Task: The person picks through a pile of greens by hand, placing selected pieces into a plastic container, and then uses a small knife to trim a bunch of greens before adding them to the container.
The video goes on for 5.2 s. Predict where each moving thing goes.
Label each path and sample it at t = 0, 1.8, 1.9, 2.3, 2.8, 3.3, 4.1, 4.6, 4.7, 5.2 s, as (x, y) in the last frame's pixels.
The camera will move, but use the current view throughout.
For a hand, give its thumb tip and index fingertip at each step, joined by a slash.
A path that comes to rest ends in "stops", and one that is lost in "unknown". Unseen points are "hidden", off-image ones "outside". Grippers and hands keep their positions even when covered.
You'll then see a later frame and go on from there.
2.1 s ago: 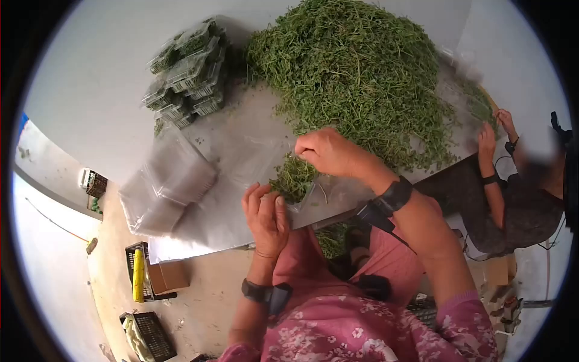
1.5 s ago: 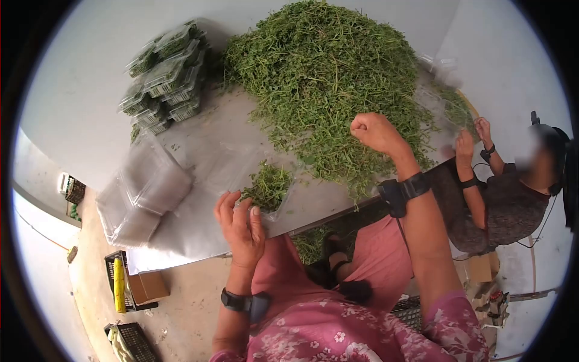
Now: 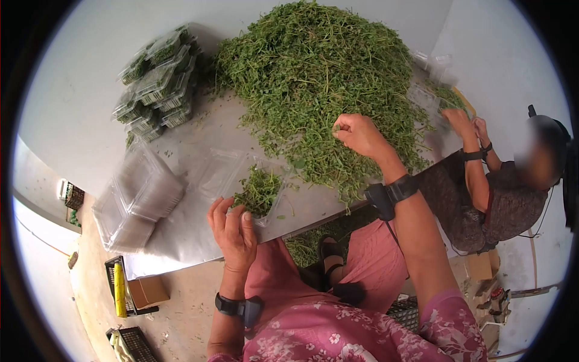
small bunch of leafy green sprigs: hidden (331, 136) (334, 133) (331, 125) (324, 120) (324, 117) (247, 168) (229, 169) (205, 183) (223, 177)
right hand: (334, 134)/(337, 131) (331, 143)/(340, 140) (332, 140)/(339, 138) (325, 131)/(326, 133) (320, 124)/(319, 126) (320, 116)/(319, 121) (255, 168)/(257, 169) (244, 158)/(250, 161) (250, 146)/(253, 150) (259, 164)/(258, 155)

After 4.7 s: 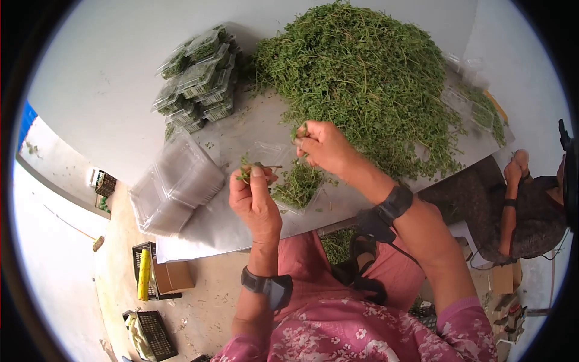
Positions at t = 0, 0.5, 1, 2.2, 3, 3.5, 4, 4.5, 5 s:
small bunch of leafy green sprigs: (251, 171) (267, 167) (299, 169) hidden hidden hidden hidden hidden hidden
left hand: (256, 167)/(261, 168) (271, 174)/(267, 174) (299, 184)/(295, 178) (289, 181)/(289, 174) (320, 205)/(314, 189) (311, 207)/(308, 194) stops
right hand: (294, 140)/(297, 144) (302, 157)/(301, 150) (363, 149)/(363, 146) (360, 143)/(358, 141) (373, 151)/(371, 149) (377, 195)/(373, 195) (389, 158)/(389, 156) (392, 176)/(391, 172) (393, 166)/(391, 163)

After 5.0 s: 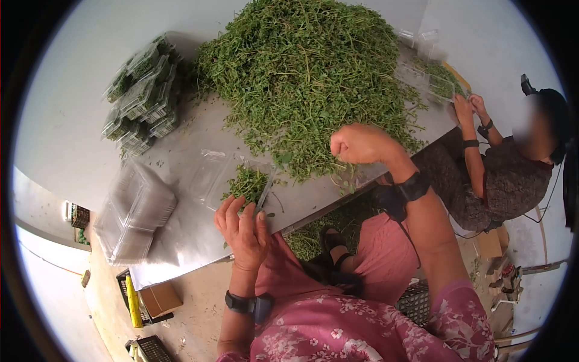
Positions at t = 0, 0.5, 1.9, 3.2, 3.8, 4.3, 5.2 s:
thin green stem: hidden hidden hidden hidden (292, 131) (289, 135) (262, 147)
right hand: (345, 155)/(342, 153) (346, 164)/(347, 164) (258, 145)/(251, 136) (318, 132)/(316, 129) (303, 127)/(298, 126) (297, 129)/(293, 128) (268, 139)/(266, 139)

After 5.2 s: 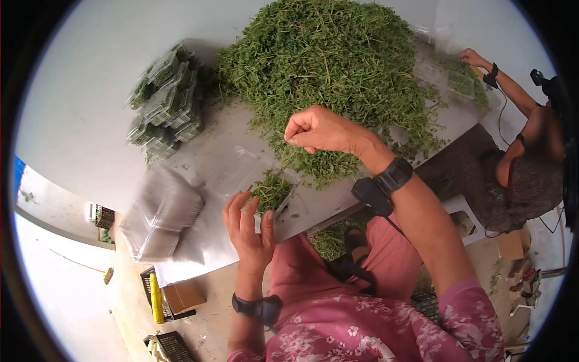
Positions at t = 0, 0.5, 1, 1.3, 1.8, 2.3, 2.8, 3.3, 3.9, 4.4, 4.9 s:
open clear plastic clamshell container: (261, 186) (261, 186) (261, 186) (261, 186) (265, 181) (266, 179) (261, 178) (255, 175) (258, 182) stops
thin green stem: (285, 150) (273, 174) (271, 179) (269, 177) (269, 173) (277, 172) (284, 152) (282, 157) (275, 170) (262, 202) hidden
left hand: (268, 210)/(257, 198) (280, 190)/(267, 172) (286, 193)/(271, 174) (287, 192)/(274, 173) (271, 188)/(268, 183) (274, 188)/(271, 183) (276, 193)/(275, 188) (267, 193)/(266, 189) (241, 190)/(246, 182) (240, 183)/(250, 173) (231, 178)/(236, 172)
right hand: (291, 143)/(289, 143) (273, 164)/(274, 165) (269, 171)/(271, 170) (267, 168)/(268, 168) (275, 163)/(276, 163) (281, 154)/(282, 154) (287, 136)/(287, 135) (285, 145)/(285, 143) (278, 161)/(278, 156) (265, 197)/(261, 190) (259, 162)/(261, 159)

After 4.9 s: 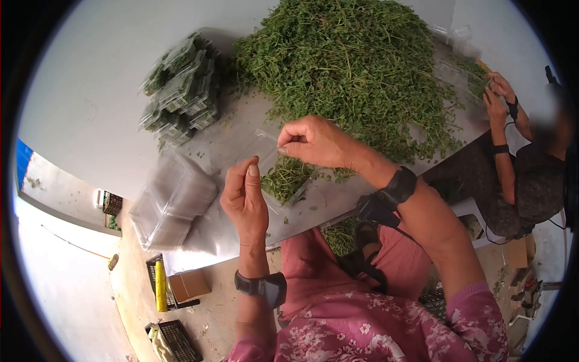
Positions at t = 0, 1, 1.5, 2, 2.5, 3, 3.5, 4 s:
left hand: (252, 166)/(257, 160) (276, 188)/(268, 179) (297, 204)/(290, 190) (298, 210)/(291, 194) (296, 211)/(293, 193) (299, 209)/(286, 191) (295, 209)/(282, 194) (295, 210)/(284, 196)
right hand: (282, 151)/(283, 148) (297, 136)/(298, 133) (303, 160)/(299, 154) (302, 160)/(304, 160) (306, 165)/(306, 165) (313, 147)/(313, 146) (324, 135)/(324, 133) (330, 138)/(333, 137)

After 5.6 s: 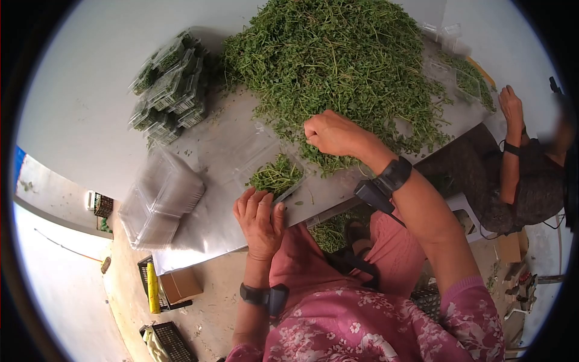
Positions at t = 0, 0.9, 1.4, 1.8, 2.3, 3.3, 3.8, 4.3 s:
right hand: (313, 139)/(317, 138) (312, 139)/(317, 138) (311, 139)/(315, 138) (311, 139)/(315, 138) (314, 133)/(319, 131) (314, 126)/(311, 115) (311, 139)/(307, 126) (310, 146)/(311, 140)

